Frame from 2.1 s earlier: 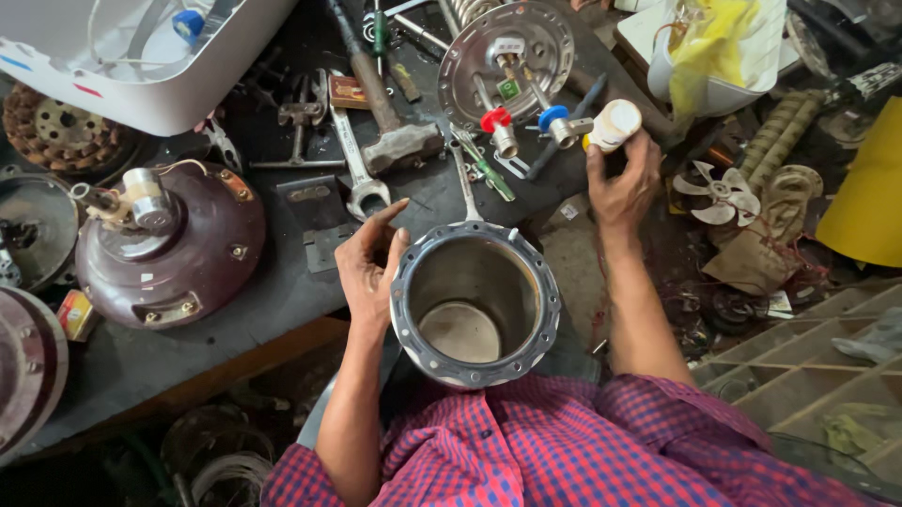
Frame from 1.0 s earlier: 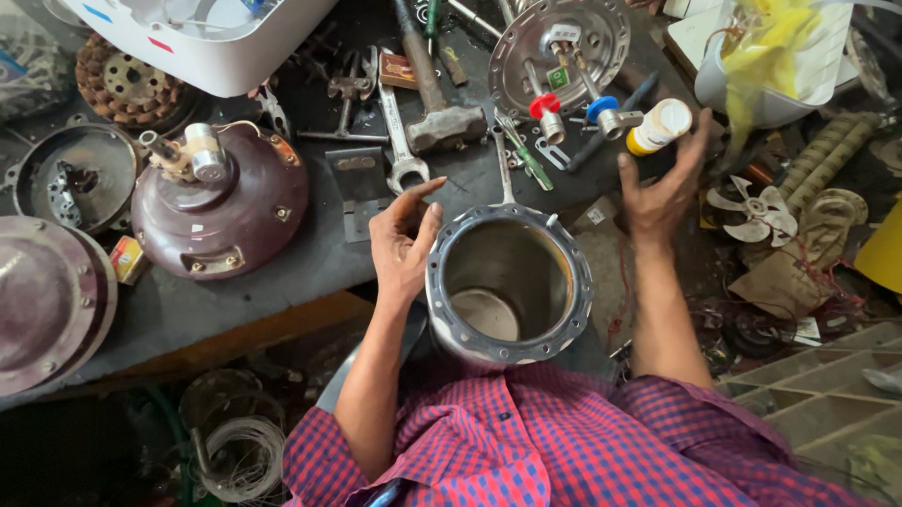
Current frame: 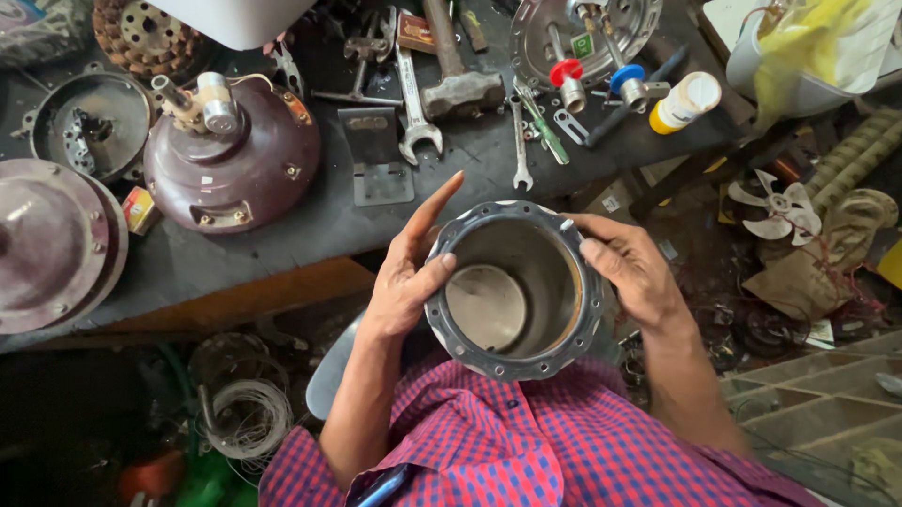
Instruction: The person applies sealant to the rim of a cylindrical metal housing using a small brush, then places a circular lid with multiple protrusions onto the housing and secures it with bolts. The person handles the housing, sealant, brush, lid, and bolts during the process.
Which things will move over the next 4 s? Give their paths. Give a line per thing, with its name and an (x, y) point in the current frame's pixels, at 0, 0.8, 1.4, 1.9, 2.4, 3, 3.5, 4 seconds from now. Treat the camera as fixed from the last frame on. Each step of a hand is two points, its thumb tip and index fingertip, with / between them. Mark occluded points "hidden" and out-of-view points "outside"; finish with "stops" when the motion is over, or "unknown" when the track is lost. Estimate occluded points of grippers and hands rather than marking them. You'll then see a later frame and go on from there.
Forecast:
cylindrical metal housing: (513, 290) (551, 291) (551, 282) (538, 293) (560, 269) (558, 260) (569, 265) (577, 267)
left hand: (456, 264)/(456, 180) (504, 267)/(495, 180) (499, 260)/(491, 180) (485, 291)/(462, 195) (542, 344)/(465, 194) (550, 326)/(440, 202) (549, 332)/(513, 208) (527, 319)/(521, 209)
right hand: (586, 244)/(557, 223) (614, 230)/(588, 221) (630, 218)/(586, 211) (615, 247)/(580, 219) (626, 222)/(597, 197) (629, 211)/(603, 180) (660, 186)/(669, 149) (663, 135)/(734, 69)

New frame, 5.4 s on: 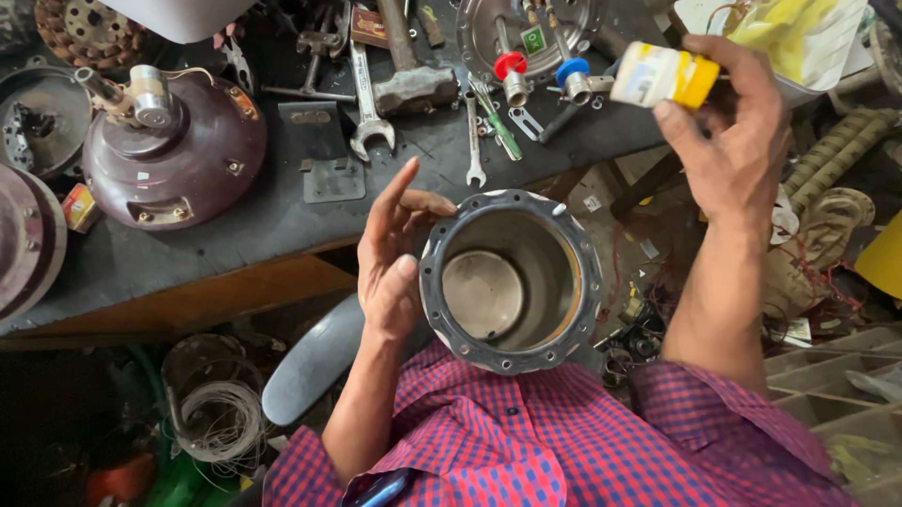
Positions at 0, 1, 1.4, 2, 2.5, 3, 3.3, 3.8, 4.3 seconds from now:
cylindrical metal housing: (510, 282) (497, 262) stops
small white sealant bottle: (647, 76) (415, 175) (414, 177) (422, 160) (423, 155) (416, 145) (422, 146) (433, 149) (415, 159)
yellow cap with applicator brush: (695, 80) (420, 146) (413, 161) (422, 139) (430, 114) (452, 86) (461, 77) (538, 112) (510, 145)
left hand: (411, 261)/(411, 161) (458, 178)/(437, 136) (455, 181)/(442, 138) (460, 167)/(444, 122) (465, 168)/(442, 116) (464, 156)/(419, 94) (476, 158)/(423, 91) (477, 164)/(410, 100) (460, 165)/(370, 103)
right hand: (661, 106)/(698, 49) (397, 170)/(421, 142) (418, 180)/(381, 155) (430, 164)/(385, 122) (448, 140)/(397, 100) (465, 110)/(435, 61) (471, 93)/(442, 46) (552, 148)/(517, 86) (524, 174)/(486, 126)

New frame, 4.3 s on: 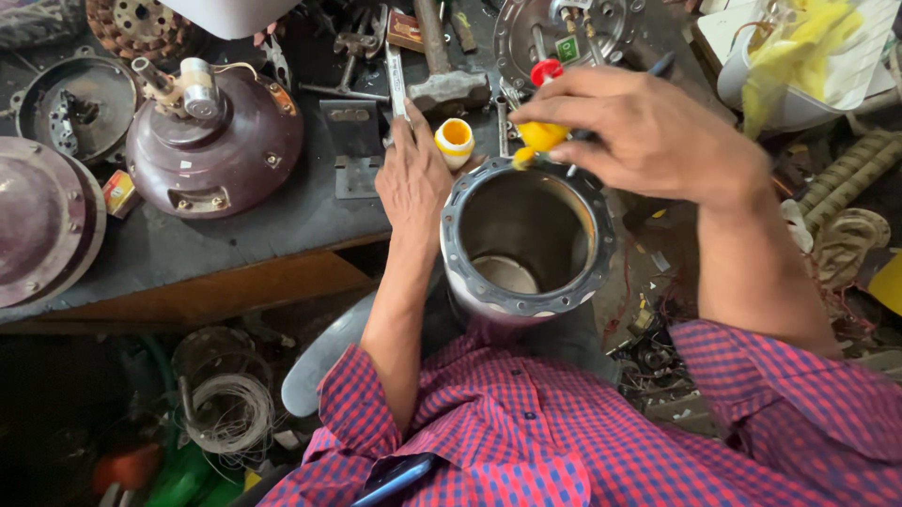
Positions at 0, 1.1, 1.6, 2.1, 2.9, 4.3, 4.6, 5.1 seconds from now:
small white sealant bottle: (454, 144) (454, 144) (454, 144) (454, 144) (454, 144) (452, 121) (457, 140) (464, 153)
yellow cap with applicator brush: (541, 134) (505, 177) (493, 207) (499, 195) (505, 265) (561, 183) (562, 183) (567, 178)
left hand: (482, 160)/(402, 98) (467, 170)/(390, 107) (480, 268)/(411, 183) (478, 282)/(418, 184) (515, 347)/(433, 188) (475, 144)/(396, 78) (474, 164)/(407, 88) (473, 185)/(430, 103)
right hand: (554, 160)/(521, 114) (508, 207)/(484, 156) (498, 232)/(477, 186) (504, 224)/(489, 171) (527, 296)/(492, 254) (555, 210)/(560, 156) (554, 209)/(563, 154) (562, 201)/(569, 147)

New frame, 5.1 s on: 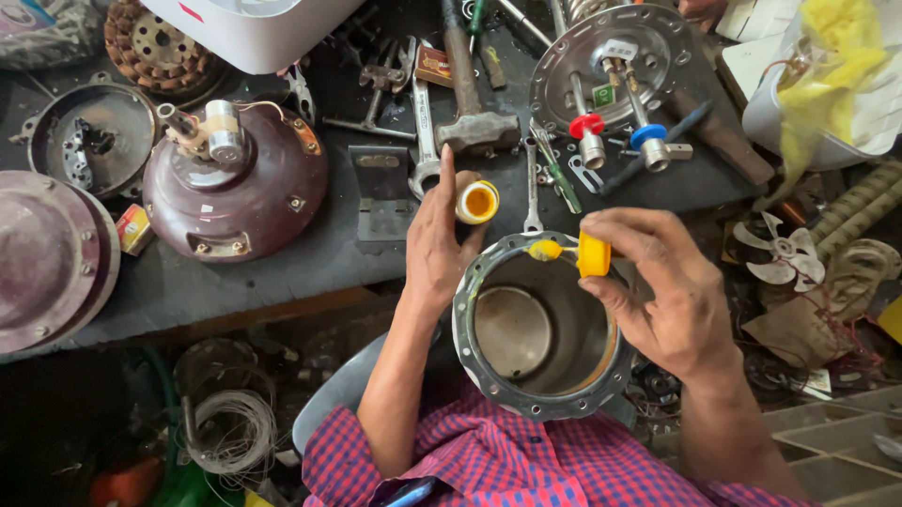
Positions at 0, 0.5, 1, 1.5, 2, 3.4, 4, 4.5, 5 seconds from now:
small white sealant bottle: (476, 201) (472, 195) (466, 164) (470, 133) (473, 113) outside (819, 179) (648, 163) (588, 169)
yellow cap with applicator brush: (591, 253) (575, 203) (546, 169) (504, 139) (511, 109) outside (865, 183) (696, 146) (674, 129)
left hand: (483, 227)/(442, 148) (464, 209)/(429, 146) (449, 177)/(408, 105) (453, 135)/(411, 63) (460, 137)/(436, 18) (600, 195)/(641, 81) (647, 221)/(685, 101) (636, 211)/(649, 90) (589, 214)/(593, 93)
right hand: (583, 277)/(596, 222) (570, 230)/(569, 173) (542, 204)/(541, 139) (502, 178)/(495, 110) (508, 152)/(511, 74) outside (839, 198)/(871, 157) (668, 184)/(683, 110) (676, 159)/(668, 97)

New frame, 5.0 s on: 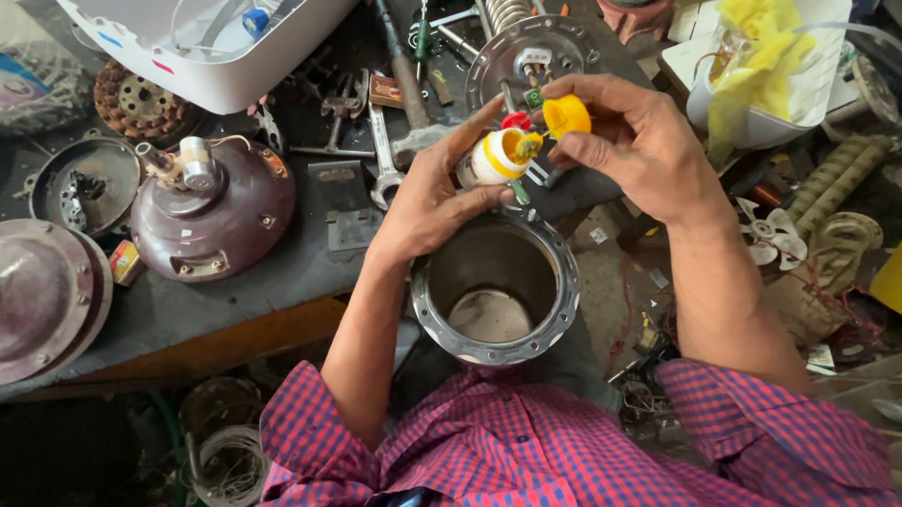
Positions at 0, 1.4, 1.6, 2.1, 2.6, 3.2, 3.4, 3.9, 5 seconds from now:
small white sealant bottle: (496, 158) (444, 191) (440, 194) (441, 203) (444, 189) (521, 163) (553, 164) (600, 172) (696, 151)
yellow cap with applicator brush: (564, 118) (535, 194) (535, 155) (517, 158) (475, 191) (563, 159) (594, 164) (637, 176) (666, 171)
left hand: (515, 200)/(500, 101) (468, 224)/(434, 138) (468, 232)/(431, 132) (462, 235)/(434, 129) (463, 224)/(437, 108) (539, 209)/(536, 48) (566, 210)/(593, 27) (610, 220)/(673, 50) (451, 203)/(394, 110)
right hand: (569, 142)/(555, 94) (543, 213)/(512, 178) (536, 182)/(518, 137) (517, 190)/(502, 132) (484, 224)/(460, 172) (558, 193)/(562, 126) (586, 198)/(598, 134) (643, 199)/(630, 153) (666, 173)/(723, 128)

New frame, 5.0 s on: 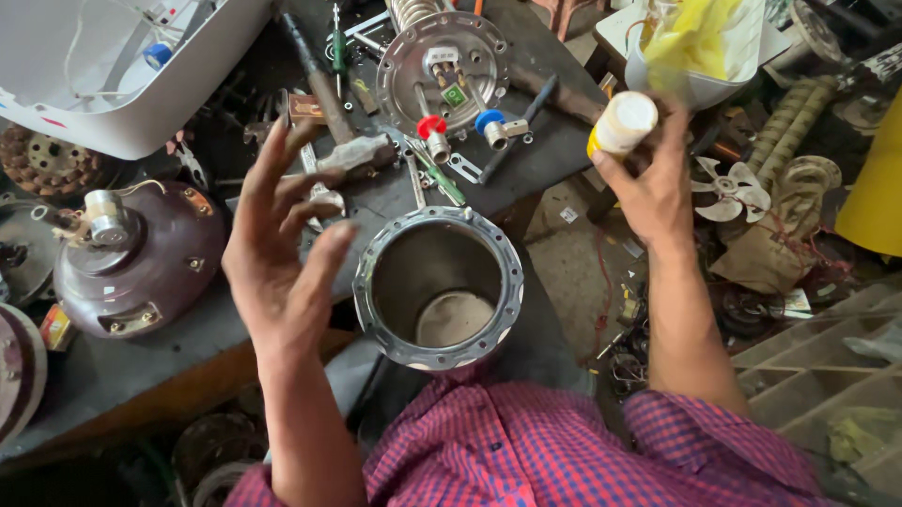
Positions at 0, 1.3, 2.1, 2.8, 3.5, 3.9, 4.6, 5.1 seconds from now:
small white sealant bottle: (624, 123) (625, 49) (459, 9) (325, 147) (319, 151) (309, 120) (314, 136) (289, 181)
yellow cap with applicator brush: (599, 146) (601, 74) (420, 47) (324, 165) (320, 172) (306, 143) (309, 156) (297, 210)
left hand: (359, 223)/(278, 137) (310, 281)/(301, 258) (313, 286)/(304, 263) (309, 286)/(300, 261) (307, 287)/(298, 262) (309, 288)/(300, 263) (308, 288)/(300, 264) (294, 286)/(245, 249)
right hand: (599, 148)/(647, 95) (599, 75)/(652, 17) (439, 67)/outside (345, 171)/(302, 137) (338, 180)/(296, 135) (321, 156)/(285, 106) (328, 167)/(295, 124) (312, 211)/(254, 161)

